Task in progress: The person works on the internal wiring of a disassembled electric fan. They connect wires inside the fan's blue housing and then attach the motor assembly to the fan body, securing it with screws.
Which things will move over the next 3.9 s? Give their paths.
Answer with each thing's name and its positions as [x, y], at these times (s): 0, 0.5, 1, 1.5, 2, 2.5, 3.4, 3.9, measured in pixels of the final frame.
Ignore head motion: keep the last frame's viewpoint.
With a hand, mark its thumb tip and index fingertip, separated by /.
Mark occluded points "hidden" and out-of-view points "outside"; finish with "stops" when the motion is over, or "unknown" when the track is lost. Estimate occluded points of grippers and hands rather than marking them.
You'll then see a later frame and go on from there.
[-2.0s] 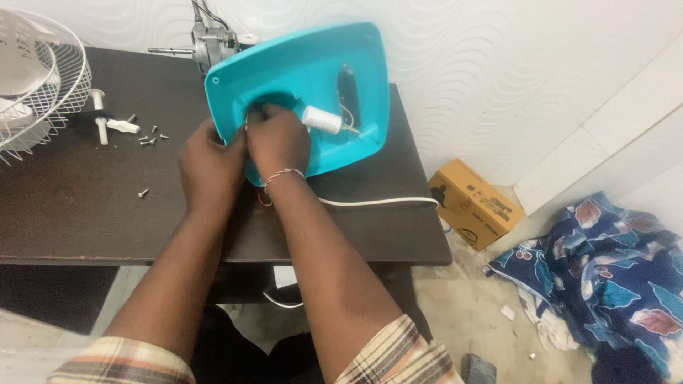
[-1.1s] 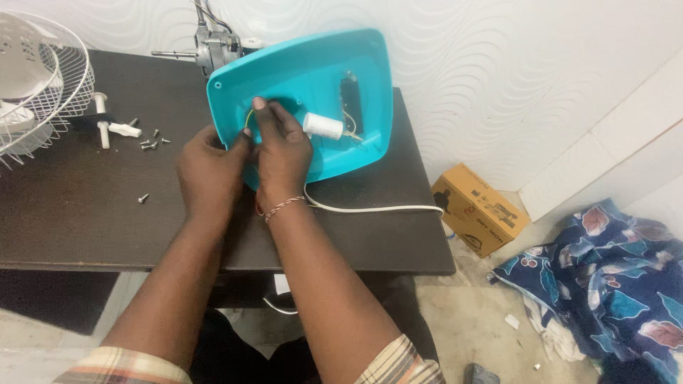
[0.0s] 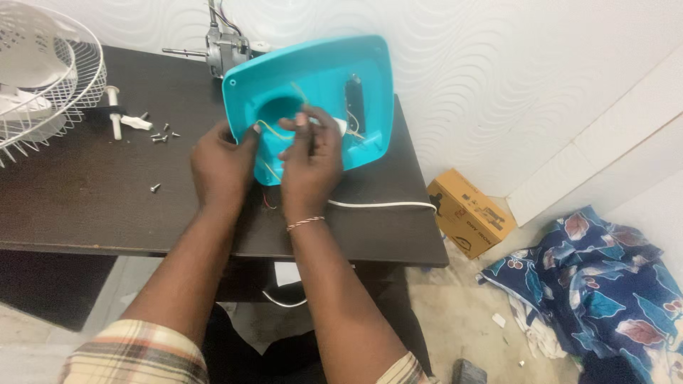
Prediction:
teal plastic fan base with neck: [311, 108] [310, 107] [313, 110] [326, 120] stops
thin yellow wire: [277, 133] [285, 120] [280, 144] [273, 130] [235, 111] [228, 88] [212, 97] [241, 104]
left hand: [258, 129]/[248, 132] [253, 129]/[239, 127] [263, 128]/[218, 90] [270, 130]/[268, 120] [197, 65]/[190, 73] [139, 21]/[143, 28] outside/[135, 4] [183, 32]/[191, 28]
right hand: [301, 119]/[304, 111] [334, 116]/[340, 117] [297, 123]/[304, 114] [276, 137]/[281, 132] [264, 143]/[266, 146] [298, 145]/[288, 145] [266, 177]/[265, 173] [258, 183]/[256, 167]

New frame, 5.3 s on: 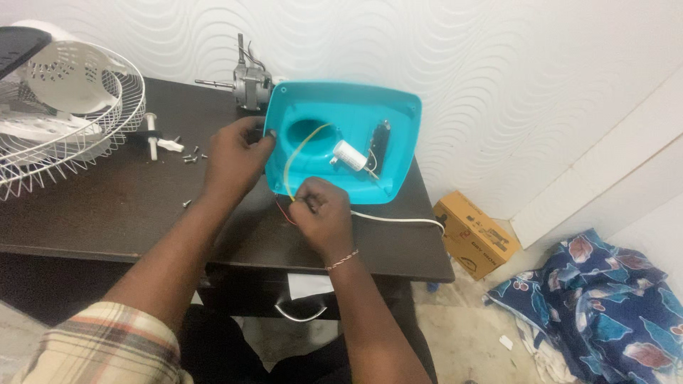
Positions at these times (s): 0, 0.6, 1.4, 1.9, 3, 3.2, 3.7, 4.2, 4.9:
teal plastic fan base with neck: [341, 141] [333, 141] [325, 137] [330, 139] [337, 143] [337, 140] [335, 137] stops
thin yellow wire: [288, 163] [301, 147] [339, 200] [346, 197] [349, 198] [347, 193] [346, 191] [347, 189] [353, 197]
left hand: [273, 134]/[270, 123] [268, 150]/[266, 143] [262, 152]/[260, 156] [267, 148]/[265, 150] [276, 148]/[271, 148] [278, 151]/[270, 151] [277, 150]/[268, 150] [274, 146]/[264, 147] [273, 146]/[263, 147]
right hand: [299, 202]/[305, 207] [300, 172]/[303, 163] [280, 157]/[283, 147] [288, 154]/[285, 137] [296, 149]/[295, 149] [284, 149]/[296, 154] [296, 145]/[295, 150] [295, 156]/[293, 145] [296, 151]/[294, 133]

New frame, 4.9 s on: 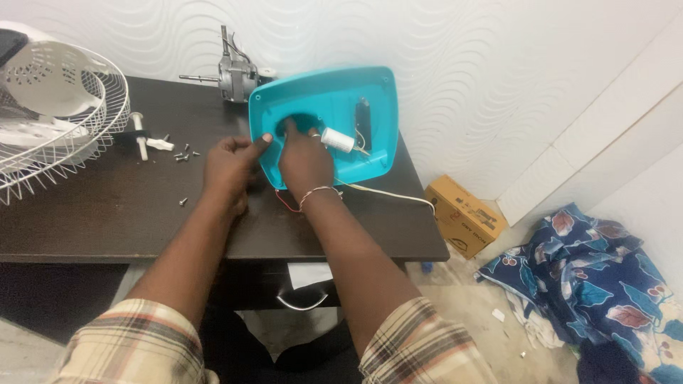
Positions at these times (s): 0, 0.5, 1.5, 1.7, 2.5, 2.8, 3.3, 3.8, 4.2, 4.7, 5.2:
thin yellow wire: [350, 186] [344, 181] [338, 182] [336, 180] [287, 136] [285, 146] [283, 146] [284, 139] [277, 127] [285, 133] [292, 134]
right hand: [291, 143]/[286, 126] [290, 141]/[282, 122] [280, 141]/[279, 131] [279, 140]/[280, 130] [282, 164]/[282, 134] [292, 173]/[301, 157] [283, 161]/[289, 155] [288, 156]/[288, 146] [285, 144]/[281, 132] [289, 154]/[285, 140] [280, 153]/[287, 151]

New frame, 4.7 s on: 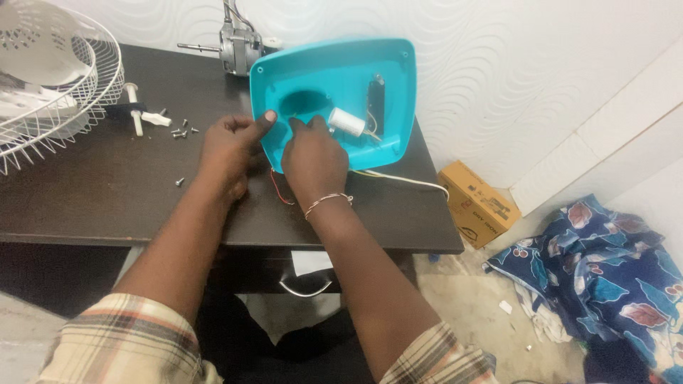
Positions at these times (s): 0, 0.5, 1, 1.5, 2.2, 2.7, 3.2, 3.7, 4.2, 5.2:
thin yellow wire: [292, 115] [300, 117] [283, 115] [285, 111] [355, 155] [356, 155] [359, 154] [355, 154] [353, 147] [360, 164]
right hand: [296, 139]/[293, 123] [287, 137]/[294, 136] [283, 114]/[282, 120] [286, 125]/[287, 123] [290, 134]/[289, 108] [293, 133]/[290, 115] [281, 123]/[283, 123] [281, 142]/[293, 125] [282, 136]/[289, 119] [297, 148]/[304, 135]

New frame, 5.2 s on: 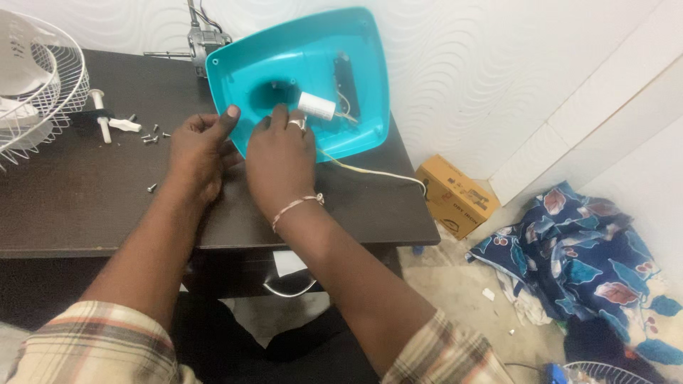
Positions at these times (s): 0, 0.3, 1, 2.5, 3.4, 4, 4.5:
teal plastic fan base with neck: [300, 87] [297, 78] [305, 94] [313, 106] [318, 111] stops
thin yellow wire: [331, 158] [269, 120] [279, 126] [263, 115] [339, 159] stops
left hand: [234, 112]/[226, 119] [234, 114]/[228, 115] [239, 122]/[229, 124] [246, 127]/[232, 130] [251, 129]/[236, 131] stops
right hand: [265, 146]/[272, 132] [293, 143]/[279, 115] [294, 157]/[289, 142] [270, 123]/[268, 117] [281, 126]/[286, 129] [279, 123]/[275, 120] [269, 123]/[275, 123]

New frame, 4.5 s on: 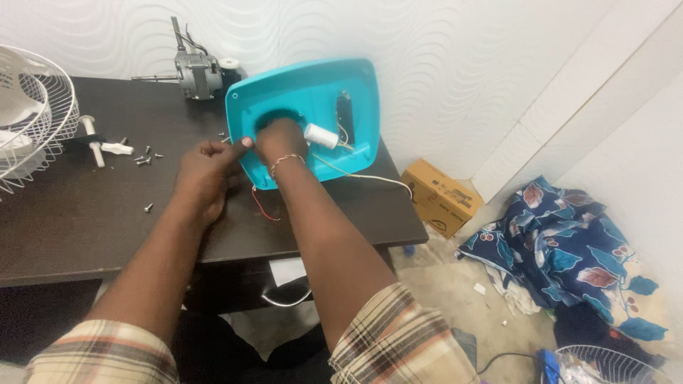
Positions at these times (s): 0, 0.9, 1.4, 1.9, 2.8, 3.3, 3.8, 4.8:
teal plastic fan base with neck: [305, 122] [305, 124] [305, 124] [314, 129] [338, 116] [355, 113] [360, 111] [323, 79]
left hand: [247, 142]/[232, 145] [244, 141]/[231, 146] [245, 136]/[229, 143] [256, 149]/[243, 156] [260, 140]/[250, 115] [265, 117]/[262, 104] [279, 107]/[265, 72] [246, 85]/[226, 71]
right hand: [262, 136]/[268, 136] [266, 131]/[264, 122] [260, 130]/[263, 135] [275, 138]/[266, 131] [337, 135]/[338, 135] [351, 118]/[350, 121] [377, 94]/[374, 100] [418, 154]/[412, 156]

